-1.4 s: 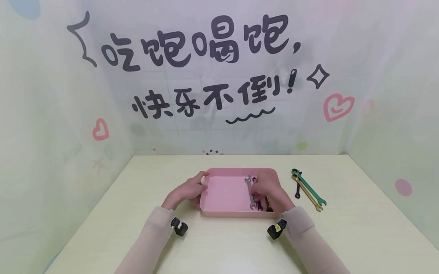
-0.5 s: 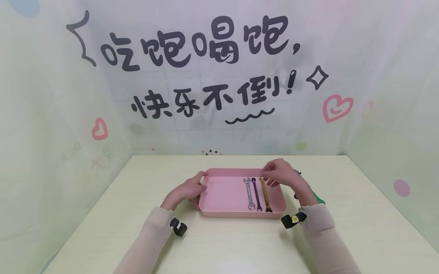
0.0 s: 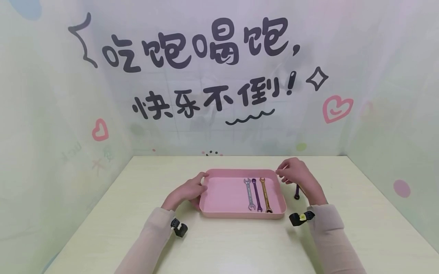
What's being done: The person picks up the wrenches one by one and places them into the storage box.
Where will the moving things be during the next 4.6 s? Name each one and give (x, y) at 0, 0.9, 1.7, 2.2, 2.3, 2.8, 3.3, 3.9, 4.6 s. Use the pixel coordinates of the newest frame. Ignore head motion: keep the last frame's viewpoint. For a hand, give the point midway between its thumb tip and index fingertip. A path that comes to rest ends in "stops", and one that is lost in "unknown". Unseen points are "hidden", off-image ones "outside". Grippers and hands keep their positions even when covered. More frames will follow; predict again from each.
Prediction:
green ratchet wrench: (308, 188) (308, 188) (308, 188) (308, 188) (308, 188) (309, 178) (302, 173) (296, 170) (289, 167)
right hand: (270, 171) (297, 184) (298, 189) (300, 187) (301, 186) (301, 177) (292, 172) (284, 167) (279, 165)

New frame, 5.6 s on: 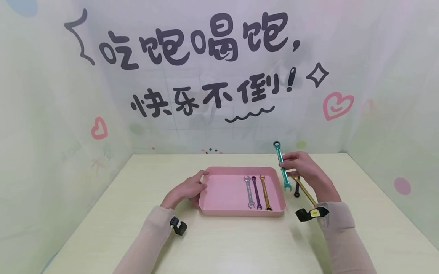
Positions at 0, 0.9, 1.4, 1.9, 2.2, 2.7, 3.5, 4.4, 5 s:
green ratchet wrench: (283, 166) (279, 165) (278, 165) (277, 165) (275, 165) (272, 166) (265, 165) (249, 173) (241, 185)
right hand: (273, 161) (270, 161) (269, 161) (268, 161) (267, 161) (264, 162) (257, 162) (241, 169) (234, 183)

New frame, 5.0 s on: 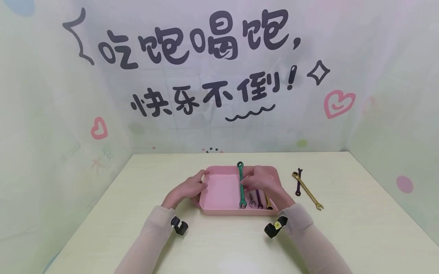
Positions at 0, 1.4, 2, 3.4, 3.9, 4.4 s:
right hand: (235, 183) (237, 175) (259, 162) (296, 182) (297, 184) (298, 186)

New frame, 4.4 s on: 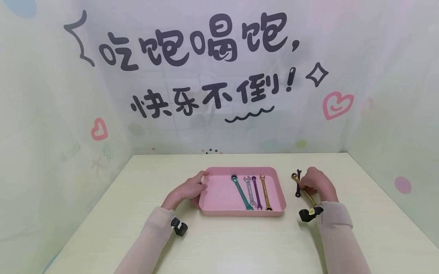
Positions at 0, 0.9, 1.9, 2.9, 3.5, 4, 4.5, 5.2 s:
gold ratchet wrench: (306, 190) (295, 176) (284, 171) (278, 170) (275, 171) (270, 169) (262, 169) (251, 169)
right hand: (297, 187) (286, 172) (274, 165) (268, 163) (264, 163) (260, 162) (253, 162) (243, 163)

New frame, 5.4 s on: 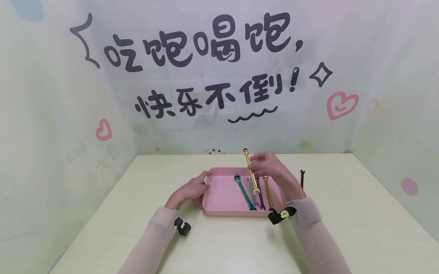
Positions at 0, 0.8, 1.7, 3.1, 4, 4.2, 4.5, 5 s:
gold ratchet wrench: (251, 170) (241, 175) (237, 188) (236, 194) stops
right hand: (243, 164) (233, 169) (228, 183) (231, 174) (262, 156) (272, 157) (285, 163) (295, 180)

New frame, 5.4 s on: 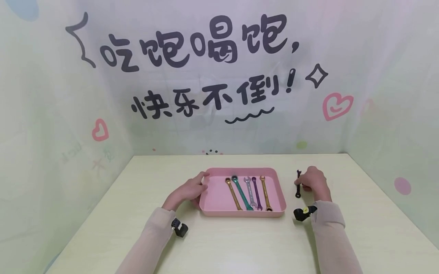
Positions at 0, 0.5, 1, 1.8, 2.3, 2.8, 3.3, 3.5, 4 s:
dark purple wrench: (298, 183) (303, 183) (303, 182) (296, 168) (286, 167) (278, 164) (273, 165) (270, 167) (264, 168)
right hand: (294, 183) (297, 181) (298, 180) (288, 166) (279, 164) (270, 162) (265, 163) (263, 164) (257, 165)

